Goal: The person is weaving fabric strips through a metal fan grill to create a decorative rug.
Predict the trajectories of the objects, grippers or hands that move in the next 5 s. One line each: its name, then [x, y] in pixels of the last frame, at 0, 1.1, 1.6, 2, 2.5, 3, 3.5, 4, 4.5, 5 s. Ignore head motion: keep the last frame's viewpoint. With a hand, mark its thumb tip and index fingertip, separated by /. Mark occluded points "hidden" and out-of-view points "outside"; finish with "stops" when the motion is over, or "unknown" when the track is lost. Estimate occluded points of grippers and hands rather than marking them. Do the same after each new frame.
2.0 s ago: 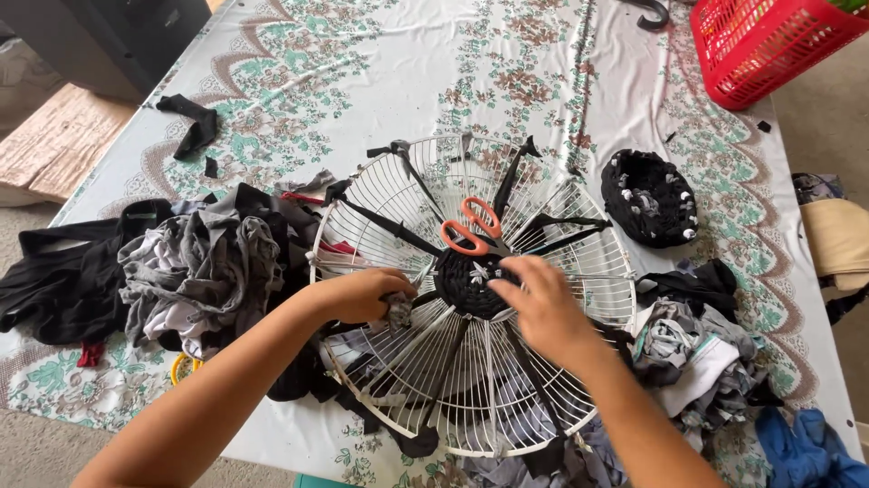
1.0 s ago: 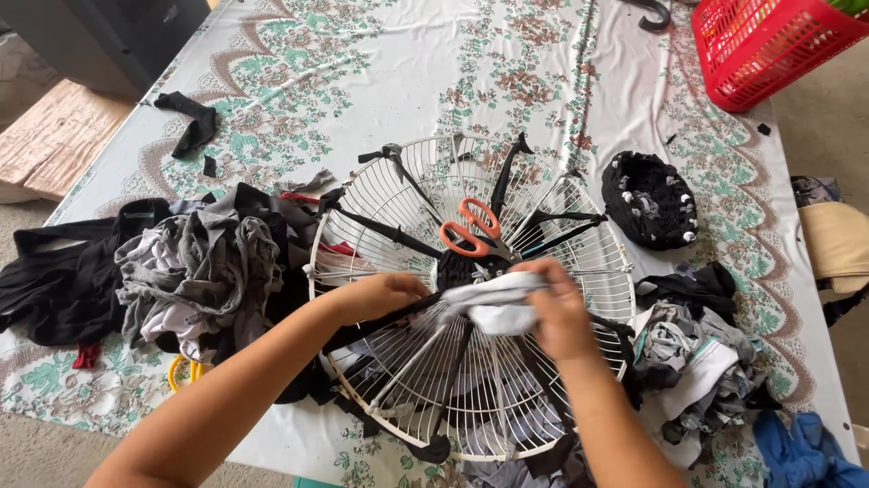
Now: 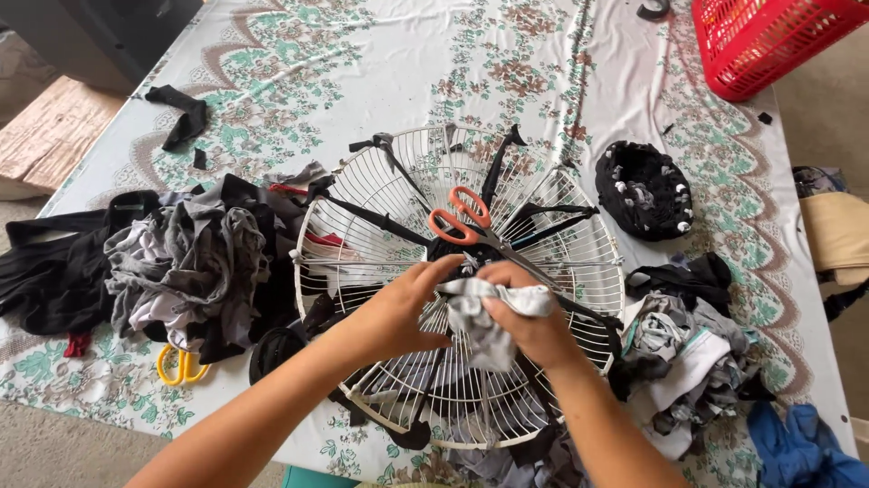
bunched light grey fabric strip: [489, 316] [451, 363] [458, 354] [455, 343] [460, 350] [553, 282] [489, 294] [484, 289] [524, 304] [528, 294]
left hand: [445, 341]/[459, 254] [423, 366]/[432, 350] [450, 365]/[456, 329] [471, 349]/[470, 364] [464, 364]/[472, 327] [427, 359]/[437, 310] [448, 355]/[450, 304] [444, 375]/[455, 344] [429, 358]/[443, 324] [506, 333]/[538, 238]
right hand: [480, 305]/[481, 295] [477, 354]/[460, 353] [485, 370]/[477, 365] [486, 354]/[470, 335] [468, 348]/[465, 335] [576, 277]/[569, 257] [503, 335]/[505, 327] [490, 325]/[496, 279] [534, 306]/[537, 287] [548, 258]/[541, 255]

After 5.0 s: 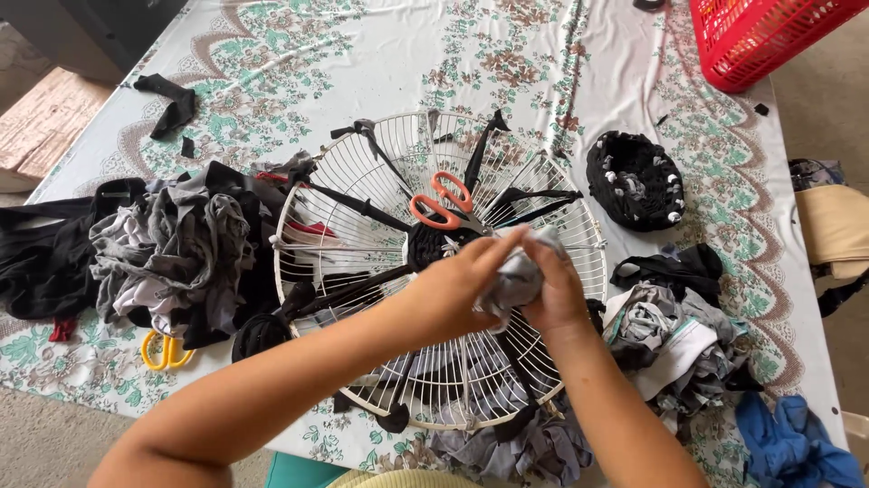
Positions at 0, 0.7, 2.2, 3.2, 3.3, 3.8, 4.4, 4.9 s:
orange-handled scissors: [462, 220] [462, 220] [462, 220] [502, 210] [504, 184] [443, 222] stops
bunched light grey fabric strip: [513, 281] [509, 331] [494, 268] [484, 367] [478, 360] [468, 366] [480, 360] [474, 360]
left hand: [491, 319]/[522, 224] [492, 355]/[498, 324] [462, 322]/[468, 239] [448, 364]/[456, 346] [449, 353]/[455, 342] [473, 358]/[473, 353] [466, 359]/[461, 359] [451, 347]/[448, 346]
right hand: [534, 245]/[527, 242] [497, 359]/[477, 331] [498, 269]/[487, 233] [481, 187]/[505, 163] [502, 140]/[538, 145] [484, 313]/[471, 307] [486, 325]/[467, 309] [491, 306]/[481, 298]

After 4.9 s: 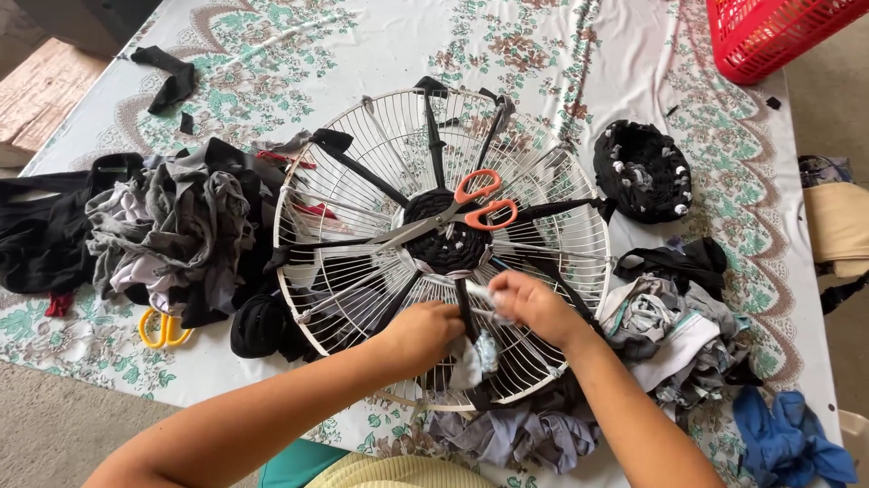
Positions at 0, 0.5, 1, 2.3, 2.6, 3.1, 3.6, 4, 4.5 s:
bunched light grey fabric strip: [477, 352] [477, 331] [512, 313] [517, 255] [529, 227] [505, 299] [495, 310] [510, 302] [567, 214]
left hand: [453, 339]/[450, 338] [469, 336]/[471, 309] [469, 355]/[472, 348] [483, 292]/[526, 229] [522, 252]/[516, 232] [491, 333]/[485, 314] [471, 316]/[469, 315] [472, 330]/[482, 308] [465, 269]/[466, 272]
right hand: [496, 298]/[485, 290] [487, 329]/[479, 300] [532, 311]/[493, 283] [523, 254]/[521, 218] [547, 248]/[537, 257] [527, 342]/[520, 312] [518, 326]/[493, 294] [530, 314]/[514, 295] [538, 244]/[545, 218]

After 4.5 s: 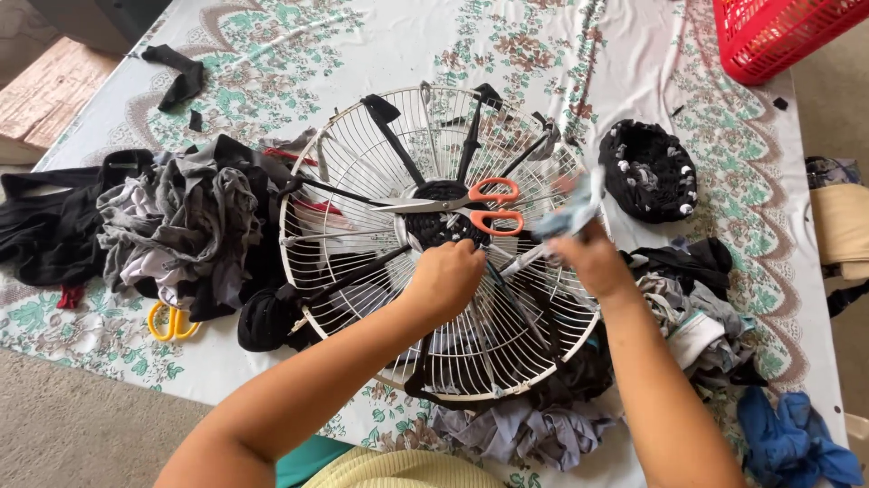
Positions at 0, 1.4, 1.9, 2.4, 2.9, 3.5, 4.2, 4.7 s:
white wire fan grill with woven strips: [444, 230] [431, 246] [441, 248] stops
orange-handled scissors: [462, 205] [462, 205] [469, 206] [429, 217] [429, 217] [462, 250] [446, 254] [446, 254]
bunched light grey fabric strip: [572, 211] [537, 301] [542, 329] [535, 312] [526, 296] [555, 171] [509, 218] [508, 211]
left hand: [468, 265]/[469, 268] [516, 304]/[527, 279] [524, 338]/[530, 317] [519, 309]/[515, 296] [515, 306]/[505, 296] [467, 283]/[487, 217] [507, 218]/[509, 211] [497, 208]/[504, 196]
right hand: [542, 241]/[549, 215] [541, 242]/[534, 205] [488, 237]/[481, 205] [546, 281]/[523, 280] [538, 294]/[526, 272] [565, 177]/[582, 158] [528, 219]/[529, 204] [525, 208]/[524, 197]

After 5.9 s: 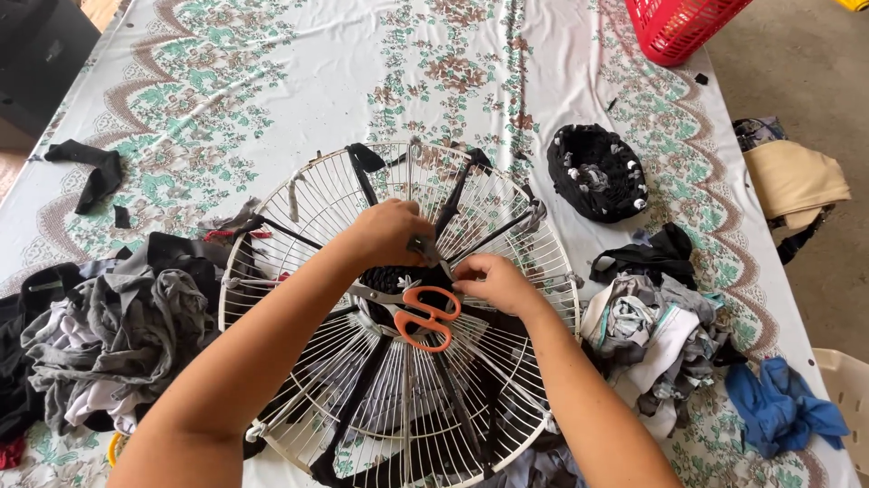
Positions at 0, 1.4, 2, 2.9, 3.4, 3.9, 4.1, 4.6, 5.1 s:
bunched light grey fabric strip: [424, 248] [448, 252] [407, 198] [385, 224] [375, 240] [365, 261] [382, 261] [357, 230] [384, 225]
left hand: [420, 258]/[428, 241] [444, 249]/[426, 252] [426, 188]/[416, 186] [377, 224]/[378, 207] [389, 247]/[366, 210] [366, 205]/[375, 230] [371, 263]/[381, 212] [366, 236]/[357, 220] [397, 229]/[386, 196]
right hand: [456, 290]/[454, 280] [456, 279]/[456, 276] [440, 254]/[437, 237] [428, 242]/[426, 204] [427, 219]/[421, 227] [421, 244]/[413, 221] [434, 238]/[417, 228] [430, 255]/[424, 242] [419, 231]/[422, 222]

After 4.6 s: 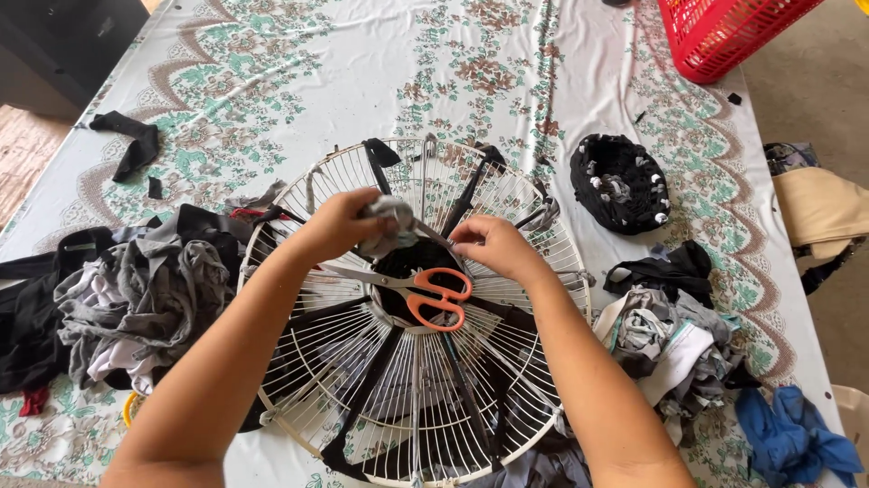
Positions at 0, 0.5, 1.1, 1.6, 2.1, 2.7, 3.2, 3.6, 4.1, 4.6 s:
orange-handled scissors: [411, 287] [411, 287] [411, 287] [411, 287] [411, 287] [411, 287] [403, 299] [421, 299] [448, 269] [452, 270]
bunched light grey fabric strip: [388, 224] [413, 221] [465, 196] [474, 202] [468, 200] [428, 218] [380, 214] [370, 235] [364, 283] [361, 301]
left hand: [397, 230]/[388, 214] [427, 225]/[419, 193] [460, 203]/[447, 180] [418, 217]/[417, 217] [431, 207]/[420, 188] [417, 224]/[422, 203] [373, 204]/[394, 199] [357, 233]/[364, 233] [353, 276]/[365, 275] [364, 299]/[367, 297]
right hand: [455, 254]/[451, 241] [447, 230]/[450, 222] [447, 204]/[462, 178] [475, 190]/[488, 186] [462, 193]/[476, 173] [428, 197]/[433, 170] [441, 344]/[417, 295] [457, 331]/[430, 304] [486, 310]/[460, 275] [351, 341]/[365, 339]

